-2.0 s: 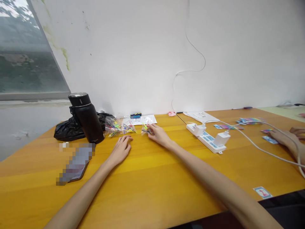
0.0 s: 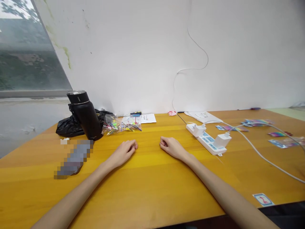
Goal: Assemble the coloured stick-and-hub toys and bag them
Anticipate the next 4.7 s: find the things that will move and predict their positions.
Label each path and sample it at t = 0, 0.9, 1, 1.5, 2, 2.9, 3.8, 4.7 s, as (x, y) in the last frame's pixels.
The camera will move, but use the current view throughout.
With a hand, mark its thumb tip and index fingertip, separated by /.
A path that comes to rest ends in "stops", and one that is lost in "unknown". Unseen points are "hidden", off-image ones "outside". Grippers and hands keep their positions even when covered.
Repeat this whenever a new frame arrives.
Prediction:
clear bag for toys: (110, 122) (110, 122) (110, 122) (110, 122) (112, 123) (148, 146) (146, 147) (144, 151)
green stick-and-hub toy: hidden hidden hidden hidden hidden (148, 149) (145, 150) (146, 155)
left hand: (135, 147)/(136, 150) (135, 147)/(136, 150) (135, 147)/(136, 150) (128, 141)/(131, 141) (114, 133)/(116, 130) (136, 147)/(142, 151) (140, 152)/(141, 139) (141, 159)/(145, 142)
right hand: (162, 144)/(165, 146) (161, 145)/(165, 147) (161, 145)/(165, 146) (161, 145)/(165, 147) (161, 145)/(166, 147) (164, 140)/(166, 142) (156, 144)/(152, 143) (152, 159)/(144, 148)

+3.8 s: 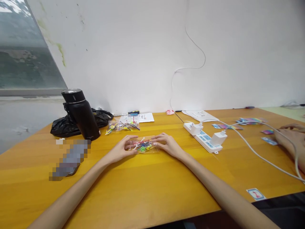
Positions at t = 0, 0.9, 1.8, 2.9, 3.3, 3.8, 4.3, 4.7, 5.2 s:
clear bag for toys: (144, 146) (141, 150) (141, 147) (121, 142) (116, 141) (111, 140) stops
white toy stick: hidden hidden hidden (146, 137) (146, 137) (146, 137) (146, 137) (141, 141) (142, 145)
white round hub: hidden hidden hidden (147, 138) (147, 138) (147, 138) (147, 138) (143, 142) (142, 145)
green stick-and-hub toy: (142, 149) (144, 154) (149, 150) (153, 146) (145, 158) stops
blue stick-and-hub toy: (146, 145) (147, 150) (153, 148) (155, 143) (152, 143) (152, 143) (152, 143) (150, 145) (148, 152)
left hand: (138, 151)/(139, 138) (139, 158)/(143, 141) (137, 151)/(140, 139) (113, 135)/(111, 133) (127, 143)/(131, 139) (123, 140)/(126, 134) (133, 148)/(141, 144) (136, 154)/(146, 150) (135, 148)/(141, 149)
right hand: (154, 143)/(150, 142) (150, 158)/(142, 147) (152, 154)/(144, 147) (158, 146)/(151, 141) (154, 148)/(148, 138) (155, 146)/(150, 139) (154, 148)/(147, 141) (152, 149)/(147, 143) (150, 152)/(145, 148)

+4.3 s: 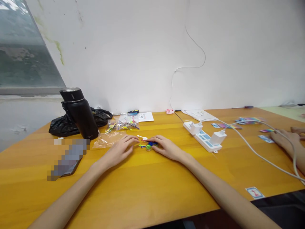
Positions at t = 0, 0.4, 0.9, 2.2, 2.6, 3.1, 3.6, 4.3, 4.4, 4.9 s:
white toy stick: (143, 138) (141, 140) (142, 144) (145, 145) (141, 145) (145, 145) (143, 150) (146, 155) (146, 155) (147, 152)
white round hub: (145, 139) (143, 141) (142, 144) (146, 146) (143, 147) (142, 146) (141, 149) (142, 154) (142, 154) (137, 150)
blue stick-and-hub toy: (151, 144) (150, 145) (148, 157) stops
left hand: (133, 148)/(141, 143) (136, 153)/(146, 149) (135, 147)/(141, 148) (142, 149)/(145, 143) (146, 148)/(146, 149) (146, 148)/(148, 148) (148, 154)/(148, 154) (148, 156)/(149, 159) (148, 157)/(149, 160) (142, 148)/(143, 154)
right hand: (153, 148)/(147, 141) (152, 149)/(147, 142) (150, 151)/(145, 147) (151, 146)/(148, 146) (147, 149)/(144, 146) (147, 148)/(142, 143) (147, 152)/(145, 152) (148, 156)/(147, 157) (148, 157)/(147, 158) (151, 150)/(150, 153)

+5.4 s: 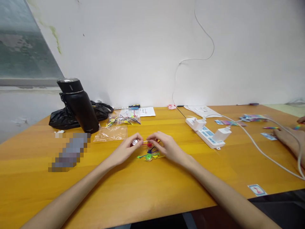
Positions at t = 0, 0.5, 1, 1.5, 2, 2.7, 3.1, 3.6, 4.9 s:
white toy stick: (146, 141) (146, 134) (153, 129) (152, 126) stops
white round hub: (135, 142) (129, 138) (132, 137) (136, 135) (142, 141) (172, 122) (171, 126) hidden (171, 126)
red toy stick: (147, 145) (147, 145) (147, 145) (147, 145) (147, 145) (147, 145) (147, 145) (146, 145) (139, 134)
red round hub: (150, 144) (150, 144) (150, 144) (150, 144) (150, 144) (150, 144) (149, 145) (148, 145) (142, 136)
left hand: (144, 141)/(142, 145) (137, 135)/(137, 137) (134, 137)/(139, 135) (138, 138)/(141, 133) (142, 144)/(146, 135) (140, 146)/(146, 142) (142, 149)/(146, 145) (143, 145)/(144, 145) (140, 135)/(140, 137)
right hand: (151, 142)/(147, 141) (156, 132)/(155, 133) (161, 129)/(160, 129) (157, 128)/(154, 125) (144, 144)/(141, 140) (171, 124)/(173, 123) (171, 127)/(172, 125) (163, 126)/(161, 126) (145, 139)/(142, 136)

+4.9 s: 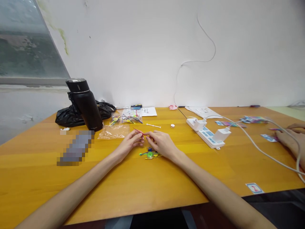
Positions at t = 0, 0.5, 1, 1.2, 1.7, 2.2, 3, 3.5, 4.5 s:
red toy stick: (142, 132) (143, 133) (145, 135) stops
red round hub: (144, 135) (144, 137) (145, 137) (145, 137) (145, 137) (145, 137) (144, 136) (144, 142) (143, 138)
left hand: (142, 134)/(142, 135) (145, 138)/(146, 140) (146, 138)/(144, 144) (147, 139)/(144, 146) (146, 138)/(144, 146) (147, 138)/(146, 144) (147, 138)/(145, 143) (145, 139)/(143, 148) (144, 137)/(143, 140)
right hand: (147, 138)/(144, 135) (146, 141)/(142, 137) (144, 143)/(146, 139) (144, 145)/(146, 140) (145, 145)/(146, 142) (146, 141)/(147, 140) (147, 138)/(148, 141) (146, 141)/(146, 145) (146, 140)/(145, 138)

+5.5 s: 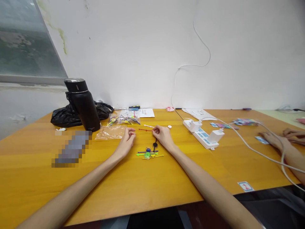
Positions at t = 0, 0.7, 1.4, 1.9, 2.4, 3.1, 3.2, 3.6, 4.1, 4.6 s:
red round hub: hidden (140, 136) (172, 126) (172, 127) (171, 130) stops
yellow stick-and-hub toy: (153, 156) (153, 156) (153, 156) (155, 156) (152, 155) (143, 145) (144, 140) (145, 136) (145, 140) (147, 143)
green stick-and-hub toy: (147, 155) (147, 155) (147, 155) (149, 158) (147, 155) (143, 151) stops
right hand: (155, 132)/(153, 132) (142, 141)/(136, 136) (171, 126)/(170, 125) (171, 128)/(171, 126) (170, 131)/(170, 129) (153, 132)/(151, 134) (153, 131)/(150, 132) (145, 139)/(144, 136) (146, 135)/(145, 133) (146, 136)/(144, 129)

